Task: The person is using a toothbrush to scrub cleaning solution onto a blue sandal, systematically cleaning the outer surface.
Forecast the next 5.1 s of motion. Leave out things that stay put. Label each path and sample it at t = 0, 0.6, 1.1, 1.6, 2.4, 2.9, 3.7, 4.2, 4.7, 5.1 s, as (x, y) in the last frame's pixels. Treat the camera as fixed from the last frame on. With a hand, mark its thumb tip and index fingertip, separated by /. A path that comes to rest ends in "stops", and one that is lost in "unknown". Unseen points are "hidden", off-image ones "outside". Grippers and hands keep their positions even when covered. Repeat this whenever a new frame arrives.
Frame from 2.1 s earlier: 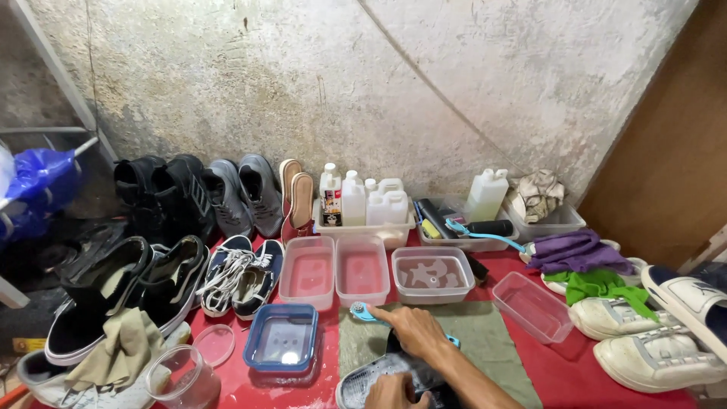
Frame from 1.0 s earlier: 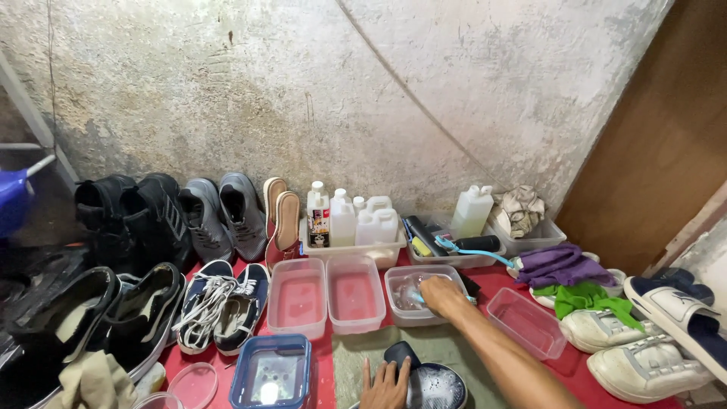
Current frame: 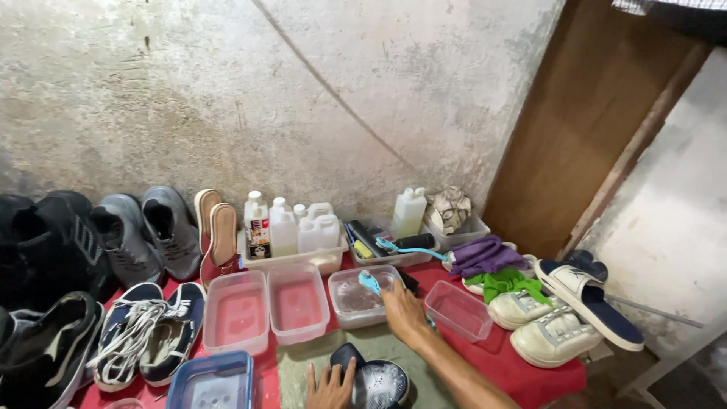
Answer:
light blue long-handled brush: (376, 286) (474, 314) (462, 307) (403, 377) (372, 376) (370, 387) (402, 390) (389, 368) (383, 391) (381, 376)
navy slide sandal with open straps: (360, 386) (358, 393) (355, 395) (353, 400) stops
left hand: (350, 389)/(353, 356) outside/(349, 358) outside/(345, 358) outside/(345, 364) outside/(343, 364) outside/(342, 364) outside/(344, 364) outside/(343, 364) stops
right hand: (393, 299)/(383, 296) (501, 323)/(481, 316) (485, 319)/(470, 310) (431, 405)/(407, 377) (397, 406)/(379, 378) outside/(377, 386) outside/(409, 387) (419, 401)/(395, 366) outside/(389, 392) (401, 400)/(389, 374)

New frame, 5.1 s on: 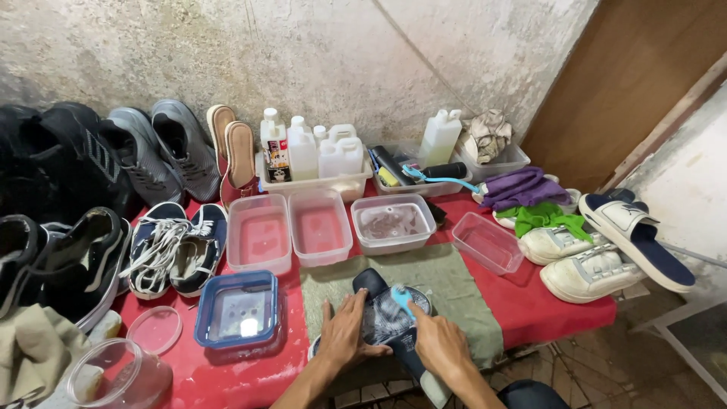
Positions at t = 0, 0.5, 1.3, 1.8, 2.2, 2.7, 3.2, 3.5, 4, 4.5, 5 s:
light blue long-handled brush: (404, 301) (399, 299) (393, 305) (383, 317) (422, 296) (422, 315) (418, 316) (438, 308) (419, 299) (413, 299) (426, 312)
right hand: (424, 324)/(412, 300) (423, 331)/(406, 297) (418, 338)/(400, 306) (403, 342)/(386, 314) (439, 323)/(427, 296) (459, 323)/(422, 309) (458, 318)/(417, 317) (481, 305)/(439, 307) (450, 310)/(419, 294) (446, 327)/(417, 295) (457, 342)/(430, 307)

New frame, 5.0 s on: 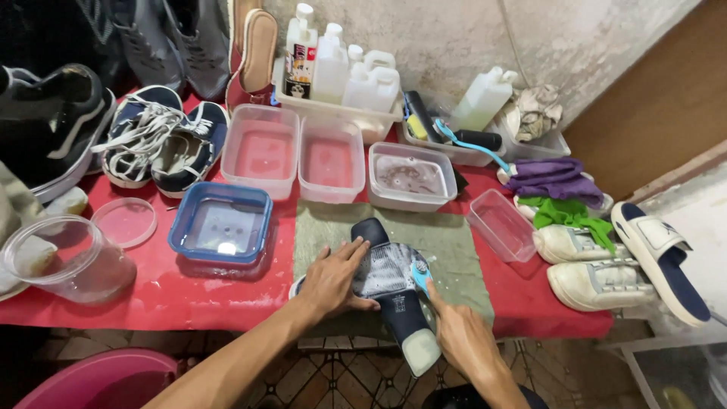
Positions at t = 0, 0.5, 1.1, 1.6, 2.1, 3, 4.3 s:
light blue long-handled brush: (423, 279) (419, 258) (419, 257) (419, 256) (419, 258) (400, 274) (382, 268)
left hand: (379, 313)/(366, 239) (374, 310)/(368, 243) (389, 316)/(388, 254) outside/(518, 406) outside/(488, 406) (391, 312)/(377, 233) (381, 314)/(361, 238)
right hand: (448, 318)/(428, 275) (435, 284)/(422, 266) (435, 282)/(422, 264) (436, 285)/(426, 255) (436, 287)/(427, 255) (418, 297)/(406, 267) (393, 283)/(391, 263)

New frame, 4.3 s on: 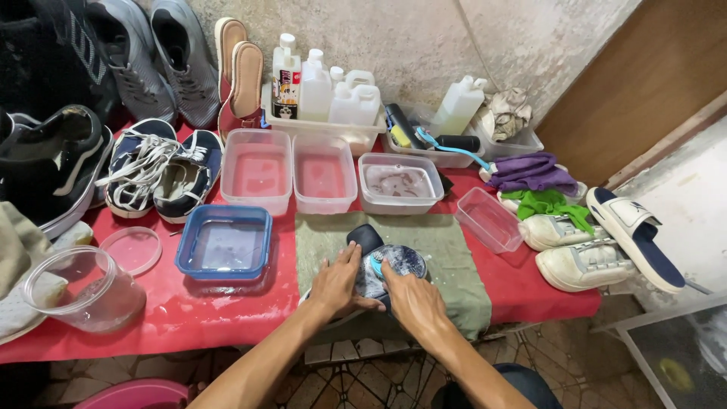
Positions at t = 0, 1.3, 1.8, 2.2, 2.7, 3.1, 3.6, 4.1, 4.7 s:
light blue long-handled brush: (379, 268) (399, 257) (392, 257) (391, 268) (409, 269) (413, 272) (415, 261) (404, 252) (414, 273)
right hand: (391, 281)/(387, 263) (405, 270)/(408, 250) (401, 272)/(401, 250) (401, 281)/(395, 262) (436, 284)/(418, 258) (429, 287)/(419, 264) (428, 276)/(420, 253) (414, 267)/(409, 245) (428, 288)/(418, 269)

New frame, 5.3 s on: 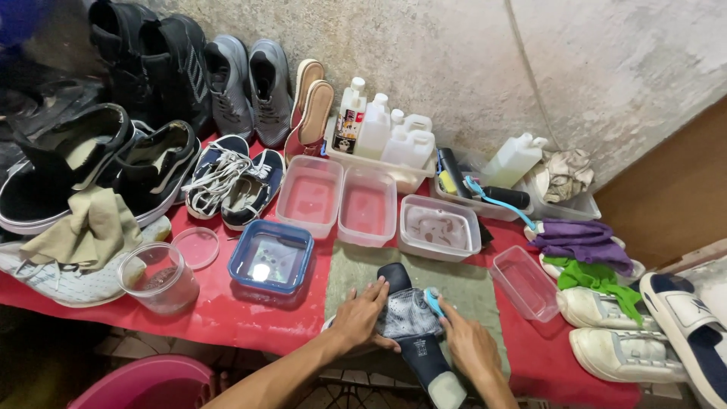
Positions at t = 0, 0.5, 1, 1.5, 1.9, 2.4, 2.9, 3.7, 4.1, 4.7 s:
light blue long-handled brush: (434, 303) (432, 298) (427, 304) (431, 315) (431, 315) (432, 320) (423, 312) (415, 325) (411, 328) (402, 311)
right hand: (443, 319)/(440, 299) (445, 319)/(439, 290) (440, 327)/(432, 301) (444, 337)/(437, 315) (444, 335)/(435, 312) (444, 338)/(434, 316) (435, 327)/(424, 307) (446, 348)/(423, 316) (432, 345)/(416, 319) (429, 332)/(410, 299)

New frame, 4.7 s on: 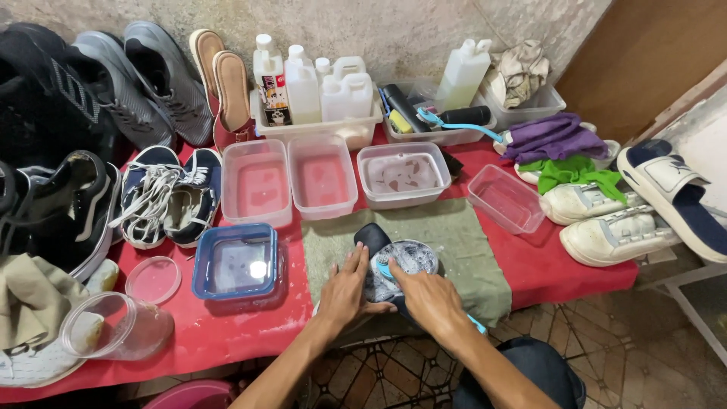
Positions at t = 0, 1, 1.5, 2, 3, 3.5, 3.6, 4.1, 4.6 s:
light blue long-handled brush: (387, 270) (389, 289) (401, 256) (409, 257) (414, 282) (362, 291) (376, 278) (350, 299) (333, 314)
left hand: (395, 310)/(364, 245) (396, 309)/(354, 238) (398, 310)/(355, 237) (398, 309)/(354, 237) (398, 312)/(357, 235) (373, 328)/(338, 257) (365, 332)/(329, 265) (350, 334)/(323, 295) (341, 335)/(321, 296)
right hand: (419, 282)/(392, 256) (425, 303)/(394, 273) (425, 276)/(412, 247) (428, 271)/(418, 247) (429, 295)/(414, 267) (377, 307)/(365, 281) (408, 295)/(385, 264) (368, 311)/(354, 285) (353, 328)/(339, 298)

